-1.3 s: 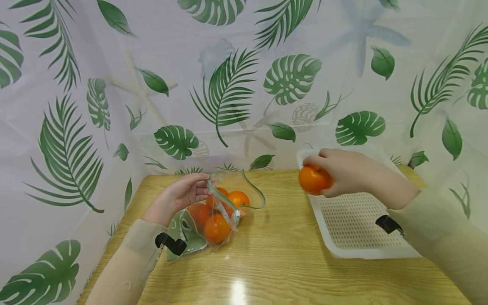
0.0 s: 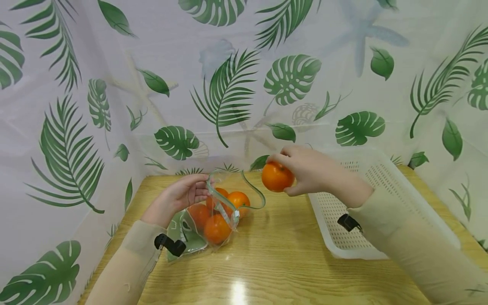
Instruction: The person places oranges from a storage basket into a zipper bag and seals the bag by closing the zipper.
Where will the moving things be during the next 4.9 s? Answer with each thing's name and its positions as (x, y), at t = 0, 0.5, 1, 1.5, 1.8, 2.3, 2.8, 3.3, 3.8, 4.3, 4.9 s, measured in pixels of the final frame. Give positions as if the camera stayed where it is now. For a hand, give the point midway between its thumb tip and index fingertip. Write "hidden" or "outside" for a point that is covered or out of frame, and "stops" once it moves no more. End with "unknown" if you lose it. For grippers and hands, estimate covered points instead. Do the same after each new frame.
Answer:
orange: (277, 176) (268, 178) (260, 183) (248, 186) (243, 188) (238, 191) (234, 190) (228, 192) (222, 198) (205, 206) (205, 206)
right hand: (283, 175) (274, 177) (266, 181) (255, 184) (251, 185) (246, 188) (241, 189) (238, 189) (231, 192) (234, 195) (239, 193)

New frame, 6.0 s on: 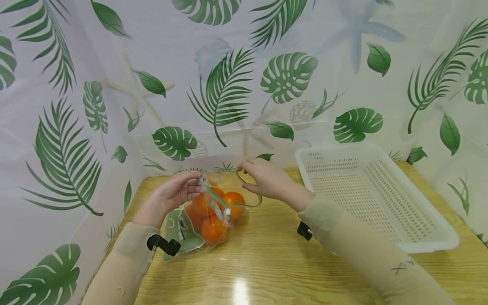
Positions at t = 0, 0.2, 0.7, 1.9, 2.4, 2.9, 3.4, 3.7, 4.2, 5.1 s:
orange: (203, 205) (203, 205) (201, 207) (216, 208) (217, 211) (218, 210) (218, 209) (217, 209) (215, 209) hidden
clear zipper bag with green dinosaur print: (211, 216) (211, 215) (212, 215) (231, 205) (229, 205) (227, 206) (225, 206) (225, 205) (227, 205) (238, 196)
left hand: (213, 174) (213, 174) (217, 173) (230, 161) (222, 160) (219, 158) (217, 161) (217, 161) (230, 150) (219, 149)
right hand: (248, 177) (251, 177) (254, 179) (250, 150) (261, 155) (260, 181) (259, 191) (263, 192) (269, 192) (291, 164)

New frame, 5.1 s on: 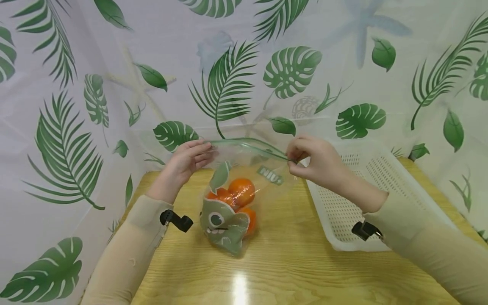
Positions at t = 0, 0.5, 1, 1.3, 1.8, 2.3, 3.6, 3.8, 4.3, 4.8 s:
clear zipper bag with green dinosaur print: (240, 191) (256, 185) (259, 177) (258, 186) stops
left hand: (221, 145) (217, 138) (213, 140) (213, 145) (211, 146) (218, 140) (284, 125) (293, 127) (301, 135) (301, 136)
right hand: (294, 160) (308, 137) (312, 127) (307, 137) (310, 142) (305, 139) stops

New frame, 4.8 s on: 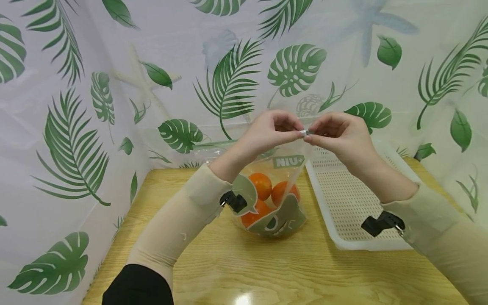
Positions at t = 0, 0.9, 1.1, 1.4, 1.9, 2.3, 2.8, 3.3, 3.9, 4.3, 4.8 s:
left hand: (306, 135) (291, 139) (287, 140) (280, 142) (271, 142) (257, 142) (244, 142) (234, 141) (220, 142) (215, 145) (207, 146)
right hand: (310, 136) (310, 136) (312, 136) (313, 137) (314, 136) (317, 136) (319, 135) (323, 135) (326, 135) (326, 136) (331, 136)

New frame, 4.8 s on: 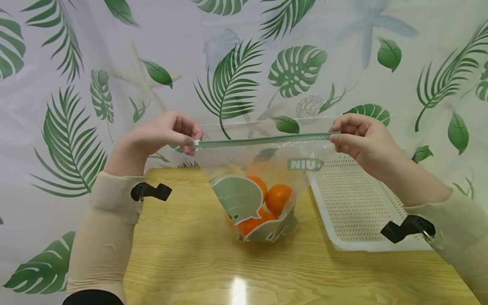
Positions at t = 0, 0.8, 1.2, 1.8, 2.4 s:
clear zipper bag with green dinosaur print: (263, 186) (263, 198) stops
left hand: (208, 145) (215, 144) (222, 140) (224, 143) unknown
right hand: (331, 137) (321, 142) (312, 136) (301, 136) unknown

